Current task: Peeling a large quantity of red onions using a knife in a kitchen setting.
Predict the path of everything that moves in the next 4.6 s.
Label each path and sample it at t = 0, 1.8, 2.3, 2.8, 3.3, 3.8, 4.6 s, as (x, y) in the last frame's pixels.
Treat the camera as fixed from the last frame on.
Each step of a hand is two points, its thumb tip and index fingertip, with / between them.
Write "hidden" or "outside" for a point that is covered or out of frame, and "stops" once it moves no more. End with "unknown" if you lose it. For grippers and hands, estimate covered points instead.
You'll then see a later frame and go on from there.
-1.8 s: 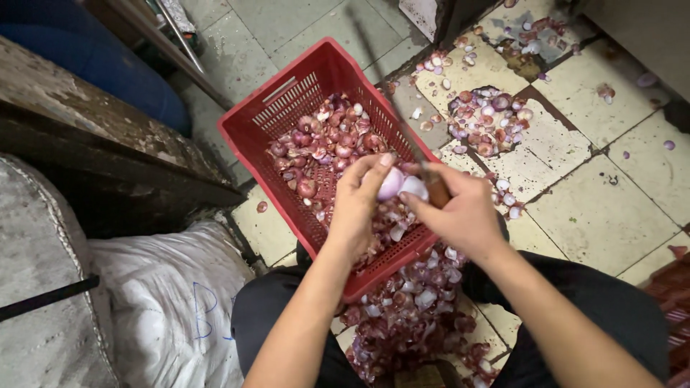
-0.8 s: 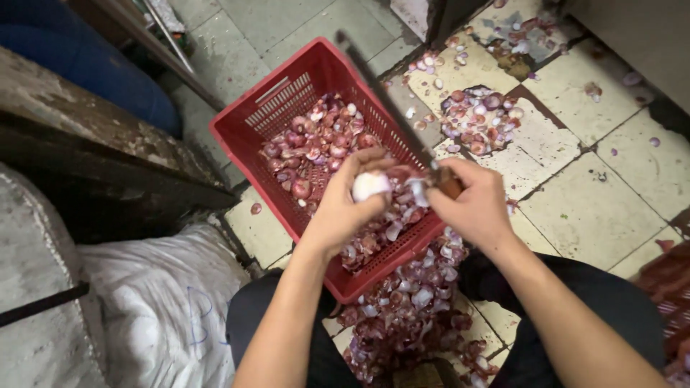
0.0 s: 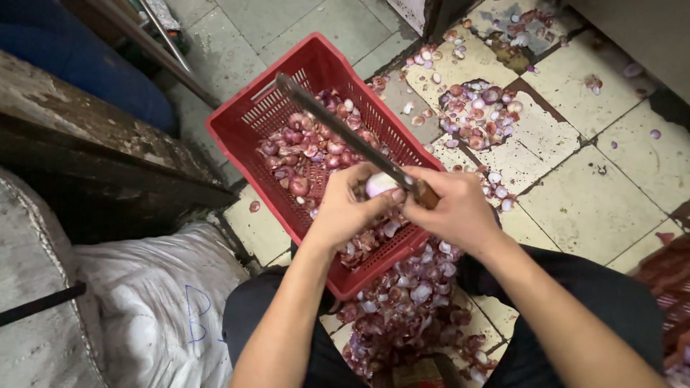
long knife with wooden handle: (361, 145) hidden hidden (355, 181) (386, 160) (357, 165) (396, 155)
small red onion: hidden hidden hidden (339, 182) (318, 175) (316, 149) (284, 164)
left hand: (400, 197)/(396, 176) (402, 198)/(400, 196) (366, 220)/(354, 203) (324, 159)/(338, 166) (282, 154)/(292, 152) (304, 128)/(310, 135) (259, 138)/(269, 138)
right hand: (406, 202)/(399, 171) (553, 206)/(582, 142) unknown

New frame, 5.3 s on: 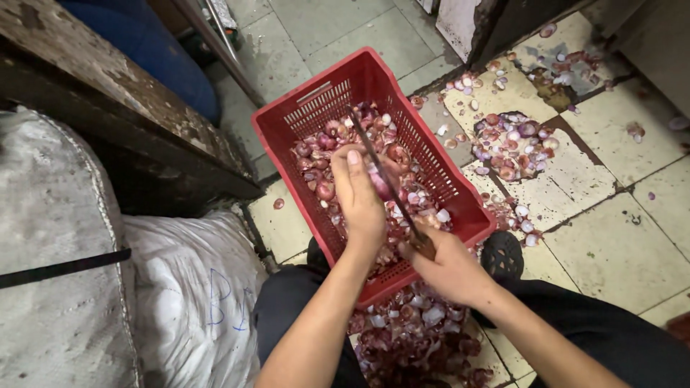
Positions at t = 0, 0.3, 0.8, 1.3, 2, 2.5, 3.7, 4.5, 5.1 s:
long knife with wooden handle: (392, 192) (446, 179) (412, 138) (409, 149) (451, 163) (454, 166) hidden (400, 219) (403, 198)
small red onion: (381, 182) (386, 180) (428, 203) (429, 206) (417, 201) (425, 201) hidden hidden hidden
large red onion: hidden hidden hidden hidden hidden hidden hidden (389, 198) (381, 186)
left hand: (354, 154)/(370, 150) (365, 156)/(370, 155) (413, 181)/(419, 170) (424, 183)/(431, 188) (423, 173)/(418, 179) (444, 188)/(435, 183) (335, 207)/(332, 198) (362, 172)/(394, 191) (352, 172)/(373, 169)
right hand: (402, 247)/(412, 248) (419, 229)/(427, 229) (437, 216)/(437, 191) (443, 205)/(449, 211) (441, 215)/(449, 191) (443, 215)/(445, 200) (605, 271)/(631, 269) (440, 265)/(457, 264) (449, 222)/(461, 223)

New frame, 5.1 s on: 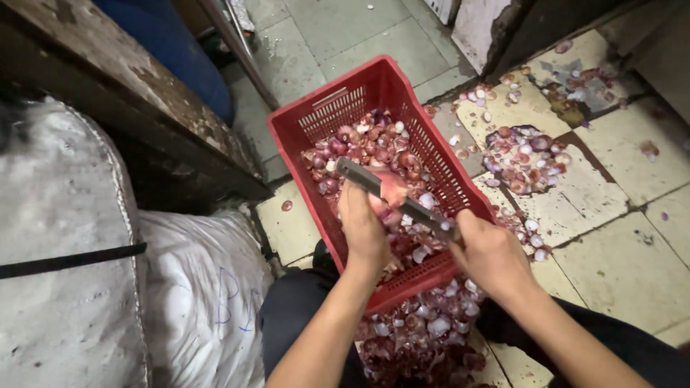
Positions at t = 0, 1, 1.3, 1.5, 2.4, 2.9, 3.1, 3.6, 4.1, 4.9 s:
long knife with wooden handle: (408, 207) (435, 168) (473, 182) (490, 172) (394, 211) (412, 201) (439, 197) (445, 184) (443, 177) (414, 199)
large red onion: (386, 194) (406, 202) (439, 222) (448, 217) (373, 179) (401, 202) (347, 181) (366, 200) (392, 199) (401, 197)
left hand: (357, 179)/(378, 177) (373, 167)/(393, 178) (423, 175)/(417, 196) (417, 173)/(405, 185) (365, 168)/(365, 159) (369, 182)/(389, 173) (316, 164)/(337, 156) (334, 174)/(364, 170) (369, 173)/(389, 174) (382, 162)/(401, 168)
right hand: (453, 232)/(465, 234) (442, 223)/(447, 207) (443, 234)/(443, 206) (452, 228)/(458, 201) (432, 250)/(445, 247) (452, 233)/(459, 231) (471, 244)/(476, 244) (464, 228)/(468, 232) (469, 221)/(474, 224) (412, 255)/(421, 272)

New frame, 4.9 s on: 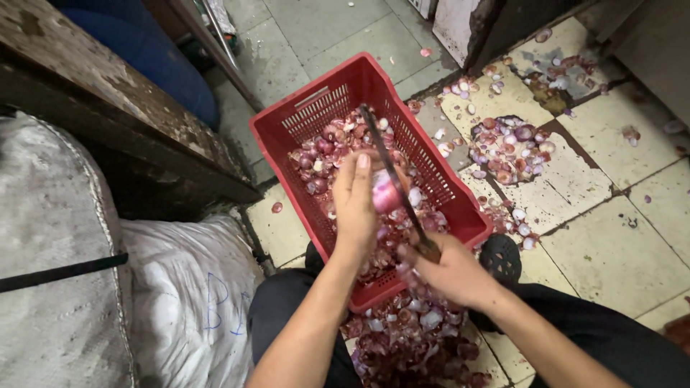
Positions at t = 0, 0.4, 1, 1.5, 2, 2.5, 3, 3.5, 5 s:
long knife with wooden handle: (400, 192) (444, 168) (361, 176) (379, 178) (437, 156) (423, 188) (430, 187) (396, 165) (373, 205)
large red onion: (386, 191) (383, 185) (397, 223) (374, 204) (358, 213) (403, 216) (404, 222) (403, 206) (377, 198)
left hand: (366, 156)/(386, 161) (366, 163)/(361, 149) (385, 195)/(396, 178) (380, 193)/(387, 169) (363, 185)/(366, 187) (398, 187)/(403, 189) (402, 188)/(410, 193) (397, 182)/(400, 184) (352, 167)/(360, 169)
right hand: (399, 249)/(409, 265) (421, 233)/(419, 210) (421, 240)/(417, 193) (396, 205)/(393, 198) (433, 197)/(439, 196) (417, 234)/(419, 187) (424, 223)/(427, 199) (429, 208)/(438, 206) (420, 243)/(434, 243)

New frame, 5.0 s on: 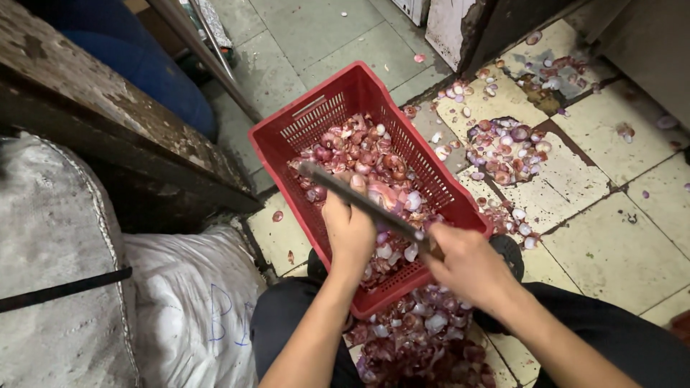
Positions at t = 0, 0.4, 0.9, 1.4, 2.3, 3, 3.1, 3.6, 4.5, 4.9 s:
long knife with wooden handle: (377, 213) (416, 213) (401, 171) (479, 162) (378, 196) (454, 146) (433, 174) (376, 209) (379, 200) (444, 147)
large red onion: (382, 207) (387, 202) (406, 232) (397, 239) (408, 223) (399, 219) (406, 213) (407, 213) (403, 204) (424, 242)
left hand: (357, 178)/(364, 180) (366, 176)/(371, 179) (403, 196)/(400, 200) (412, 210)/(424, 186) (412, 192)/(414, 204) (401, 191)/(410, 196) (403, 185)/(407, 191) (401, 191)/(394, 192) (405, 190)/(400, 186) (433, 219)/(438, 214)
right hand: (425, 249)/(439, 250) (421, 226)/(436, 242) (421, 220)/(434, 230) (461, 194)/(466, 194) (424, 241)/(418, 206) (460, 201)/(459, 187) (433, 224)/(434, 197) (423, 239)/(426, 213) (429, 223)/(439, 202) (464, 201)/(480, 199)

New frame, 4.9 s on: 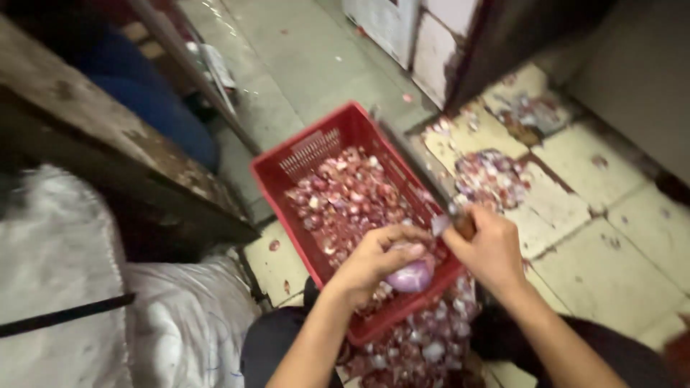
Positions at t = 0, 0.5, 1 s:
long knife with wooden handle: (426, 181) (431, 222) (419, 201)
large red onion: (410, 269) (399, 245) (383, 250)
left hand: (417, 247)/(423, 243) (405, 237)/(401, 218) (362, 222)/(380, 222)
right hand: (446, 230)/(460, 228) (424, 257)/(425, 243) (428, 254)/(434, 267)

